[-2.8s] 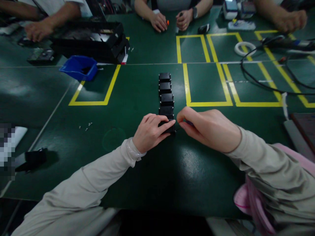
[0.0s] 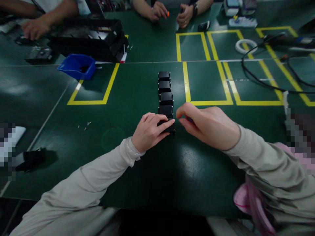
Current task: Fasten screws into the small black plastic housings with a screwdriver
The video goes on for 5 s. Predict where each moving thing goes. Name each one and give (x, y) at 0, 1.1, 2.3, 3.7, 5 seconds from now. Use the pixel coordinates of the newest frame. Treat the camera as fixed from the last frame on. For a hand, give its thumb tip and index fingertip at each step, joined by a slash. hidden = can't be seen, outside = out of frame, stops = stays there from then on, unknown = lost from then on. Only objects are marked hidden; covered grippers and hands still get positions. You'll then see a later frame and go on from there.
right hand: (180, 118)/(178, 118) (177, 121)/(179, 120) (176, 123)/(180, 124) (177, 122)/(179, 122) (177, 120)/(179, 121)

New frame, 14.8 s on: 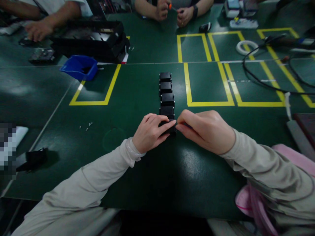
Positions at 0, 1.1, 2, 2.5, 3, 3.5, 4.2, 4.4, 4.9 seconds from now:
right hand: (177, 126)/(181, 127) (177, 119)/(178, 120) (177, 119)/(178, 120) (180, 121)/(177, 119) (178, 123)/(179, 123) (176, 124)/(180, 125) (179, 121)/(179, 121) (176, 124)/(181, 125) (180, 120)/(178, 121)

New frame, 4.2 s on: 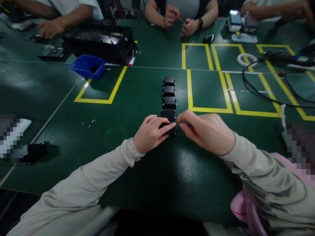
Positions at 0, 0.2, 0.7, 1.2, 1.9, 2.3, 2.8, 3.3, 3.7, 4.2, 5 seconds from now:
right hand: (181, 123)/(180, 124) (178, 126)/(182, 128) (182, 123)/(180, 124) (179, 125)/(180, 125) (180, 124)/(179, 125) (179, 125)/(180, 126) (177, 126)/(181, 127) (180, 124)/(179, 124) (177, 126)/(182, 128) (177, 127)/(182, 128) (183, 124)/(177, 119)

